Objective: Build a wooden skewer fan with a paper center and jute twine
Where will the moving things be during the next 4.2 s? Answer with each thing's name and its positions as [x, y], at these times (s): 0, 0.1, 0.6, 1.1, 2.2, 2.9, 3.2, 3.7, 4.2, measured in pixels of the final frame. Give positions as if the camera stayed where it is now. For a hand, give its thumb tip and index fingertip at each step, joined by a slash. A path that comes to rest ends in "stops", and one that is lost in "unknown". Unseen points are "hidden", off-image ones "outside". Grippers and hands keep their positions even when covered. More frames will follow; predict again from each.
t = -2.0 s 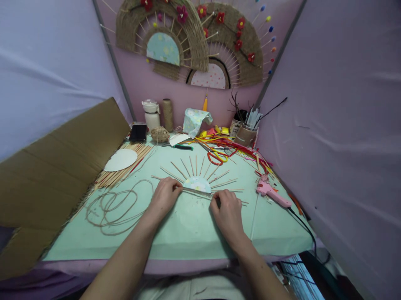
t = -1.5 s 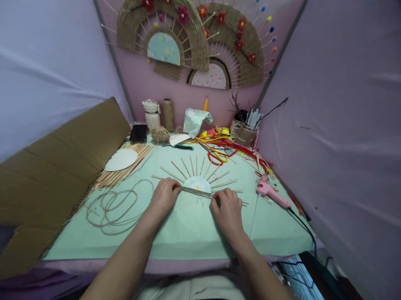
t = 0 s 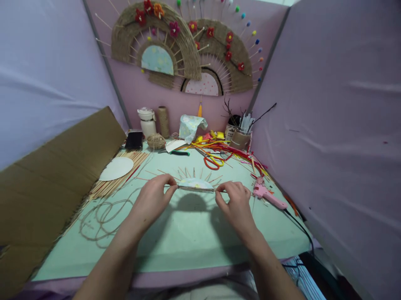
length of jute twine: [112, 218] [109, 220] [129, 220] [126, 225] [89, 229] [91, 228] [91, 227] [86, 230] [90, 226]
left hand: [174, 186]/[175, 188] [173, 185]/[174, 188] [171, 165]/[170, 169] [168, 168]/[167, 172] [195, 174]/[200, 164] [195, 166]/[201, 171] [194, 165]/[200, 169] [190, 166]/[197, 172] [186, 184]/[197, 177]
right hand: [219, 192]/[218, 194] [220, 191]/[219, 194] [226, 170]/[225, 175] [223, 169]/[222, 174] [221, 171]/[221, 177] [221, 170]/[216, 173] [218, 171]/[213, 171] [220, 172]/[213, 171] [221, 177]/[215, 175]

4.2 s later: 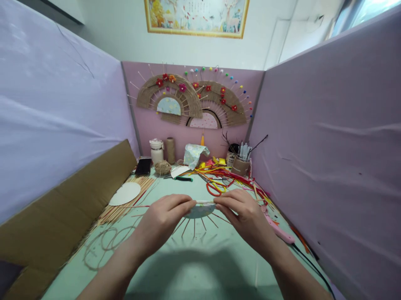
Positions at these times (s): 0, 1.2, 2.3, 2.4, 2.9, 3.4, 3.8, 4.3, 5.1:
wooden skewer fan with paper center: [200, 210] [199, 211] [198, 220] stops
length of jute twine: [110, 243] [118, 246] stops
left hand: [187, 209]/[197, 203] [183, 219]/[183, 212] [182, 231]/[184, 231] [182, 233]/[184, 233] [183, 237]/[186, 237] [182, 239]/[186, 235] [182, 239]/[186, 242] [181, 237]/[184, 239] [181, 237]/[183, 239]
right hand: [217, 204]/[212, 202] [215, 215]/[214, 215] [214, 227]/[214, 228] [214, 228]/[214, 229] [220, 230]/[217, 227] [211, 237]/[210, 242] [213, 235]/[212, 240] [215, 233]/[213, 235] [215, 233]/[213, 236]

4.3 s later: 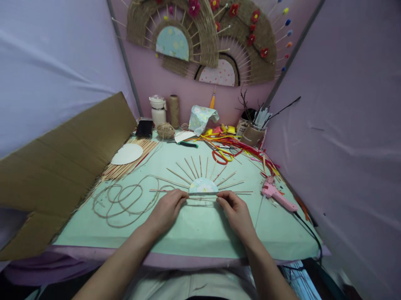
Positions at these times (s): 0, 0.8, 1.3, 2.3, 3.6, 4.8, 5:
right hand: [219, 197]/[217, 198] [219, 197]/[217, 199] [220, 199]/[215, 201] [196, 200]/[193, 199] [224, 195]/[219, 195] [224, 198]/[219, 199] [225, 198]/[221, 200]

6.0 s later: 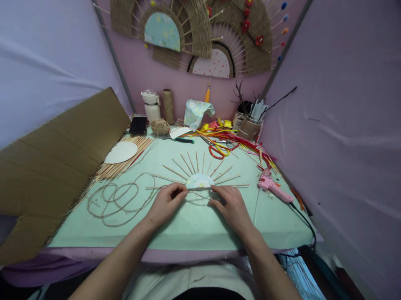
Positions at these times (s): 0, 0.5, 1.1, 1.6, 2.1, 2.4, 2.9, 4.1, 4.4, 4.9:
right hand: [210, 200]/[210, 187] [213, 197]/[210, 191] [217, 197]/[214, 186] [219, 193]/[214, 189] [218, 192]/[216, 186] [219, 192]/[217, 188] [218, 196]/[217, 193] [219, 190]/[215, 190] stops

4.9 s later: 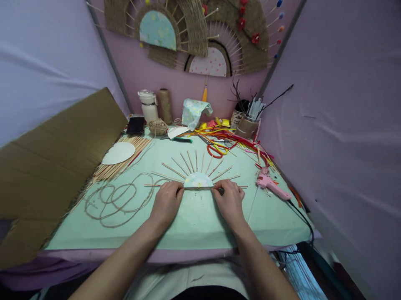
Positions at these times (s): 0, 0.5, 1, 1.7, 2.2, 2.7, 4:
wooden skewer fan with paper center: [198, 180] [199, 180] [198, 180] [198, 161] [197, 150] [195, 165] [204, 173]
length of jute twine: [116, 201] [116, 201] [116, 201] [101, 204] [117, 202] [120, 202] [89, 203]
left hand: [181, 188]/[184, 191] [182, 188]/[184, 191] [182, 187]/[183, 189] [177, 164]/[180, 162] [170, 142]/[174, 146] [175, 151]/[176, 157] [201, 164]/[203, 167]
right hand: [216, 189]/[214, 190] [216, 187]/[216, 191] [217, 188]/[215, 190] [220, 166]/[220, 167] [226, 145]/[224, 150] [219, 153]/[220, 159] [227, 166]/[224, 167]

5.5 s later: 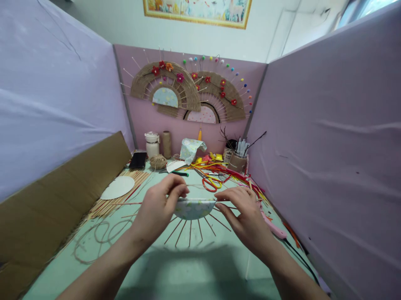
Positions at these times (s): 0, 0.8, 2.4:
wooden skewer fan with paper center: [195, 208] [193, 214] [187, 201]
length of jute twine: [100, 238] [90, 238] [129, 254]
pink hot glue gun: [274, 227] [274, 227] [286, 206]
left hand: [181, 183]/[183, 188] [180, 216]/[172, 214] [176, 204]/[166, 205]
right hand: [217, 203]/[215, 201] [227, 206]/[224, 200] [286, 211]/[276, 210]

